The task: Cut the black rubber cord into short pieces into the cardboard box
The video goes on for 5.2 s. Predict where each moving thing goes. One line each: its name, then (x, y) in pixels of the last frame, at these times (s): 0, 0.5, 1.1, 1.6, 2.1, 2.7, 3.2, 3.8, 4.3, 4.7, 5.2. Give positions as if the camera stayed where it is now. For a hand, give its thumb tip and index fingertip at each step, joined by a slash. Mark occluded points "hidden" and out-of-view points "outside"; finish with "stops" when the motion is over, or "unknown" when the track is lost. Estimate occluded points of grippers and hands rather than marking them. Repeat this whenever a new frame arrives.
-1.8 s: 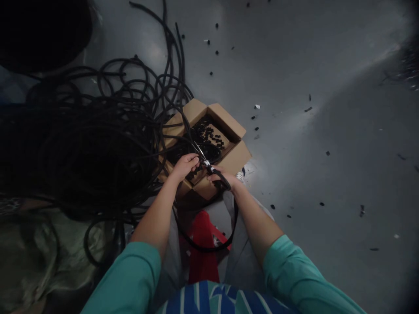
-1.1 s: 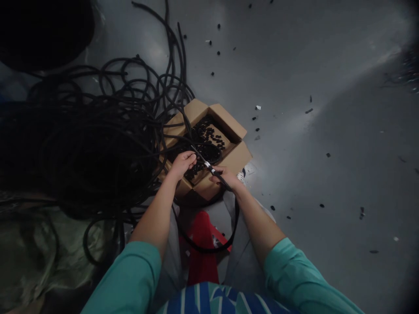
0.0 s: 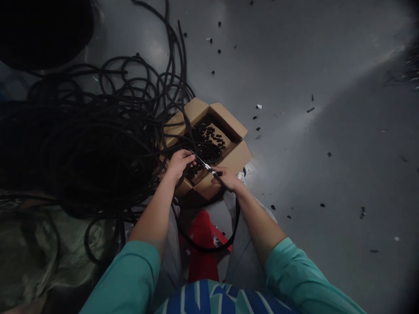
left hand: (197, 156)/(193, 156) (194, 155)/(193, 156) (195, 157)/(193, 157) (198, 163)/(197, 162) (198, 161)/(197, 160) (197, 160)/(198, 163) (199, 161)/(199, 164) (200, 160)/(198, 163) (201, 164)/(199, 163) (201, 164)/(199, 164) (196, 159)/(193, 158)
right hand: (213, 182)/(206, 172) (210, 181)/(206, 175) (207, 181)/(204, 176) (206, 182)/(205, 176) (203, 181)/(205, 177) (209, 181)/(202, 171) (207, 181)/(201, 171) (209, 181)/(203, 173) (211, 182)/(202, 173) (210, 182)/(203, 174) (214, 183)/(204, 170)

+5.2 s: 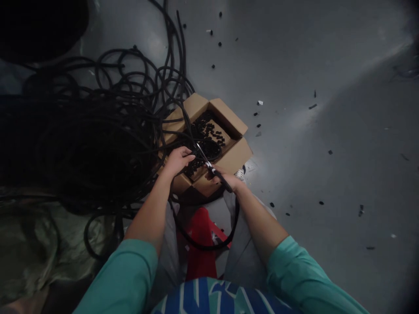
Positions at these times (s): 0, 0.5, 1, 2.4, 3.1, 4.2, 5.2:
left hand: (194, 156)/(191, 156) (197, 158)/(196, 157) (196, 157)/(193, 156) (197, 152)/(196, 159) (202, 154)/(200, 157) (198, 154)/(194, 153) (198, 155)/(197, 156)

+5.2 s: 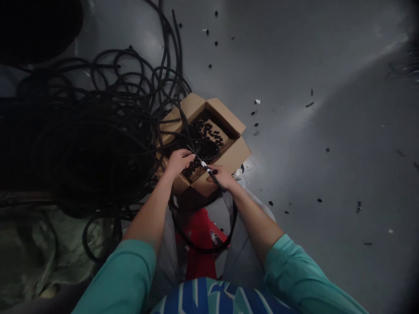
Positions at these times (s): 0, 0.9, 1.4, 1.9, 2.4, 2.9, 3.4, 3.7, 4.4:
left hand: (195, 155)/(194, 157) (194, 159)/(192, 160) (195, 160)/(192, 159) (196, 160)/(193, 165) (197, 161)/(196, 158) stops

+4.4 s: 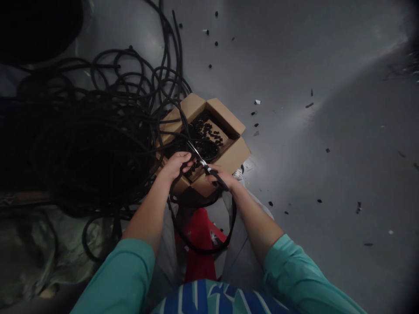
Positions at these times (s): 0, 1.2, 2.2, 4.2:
left hand: (194, 154)/(194, 161) (197, 149)/(198, 156) (195, 153)/(191, 151) (197, 158)/(193, 156)

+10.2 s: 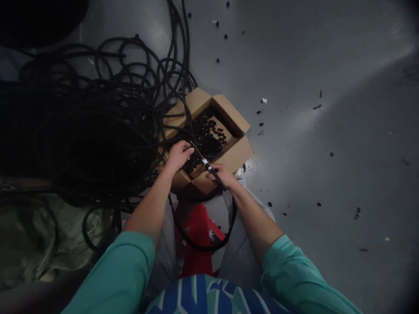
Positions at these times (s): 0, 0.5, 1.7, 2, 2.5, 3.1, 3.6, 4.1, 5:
black-handled scissors: (206, 163) (207, 163) (207, 163) (209, 160) (215, 157) (194, 158) stops
left hand: (193, 150)/(191, 149) (194, 151)/(194, 151) (199, 149)/(197, 157) (200, 148)/(200, 153) (203, 152)/(200, 155) (193, 151)/(191, 152) stops
right hand: (207, 176)/(205, 173) (206, 177)/(204, 171) (208, 177)/(206, 171) (207, 174)/(207, 169) (209, 165)/(210, 166) (220, 154)/(217, 157) (239, 158)/(212, 149) (240, 165)/(208, 151) (211, 161)/(208, 152)

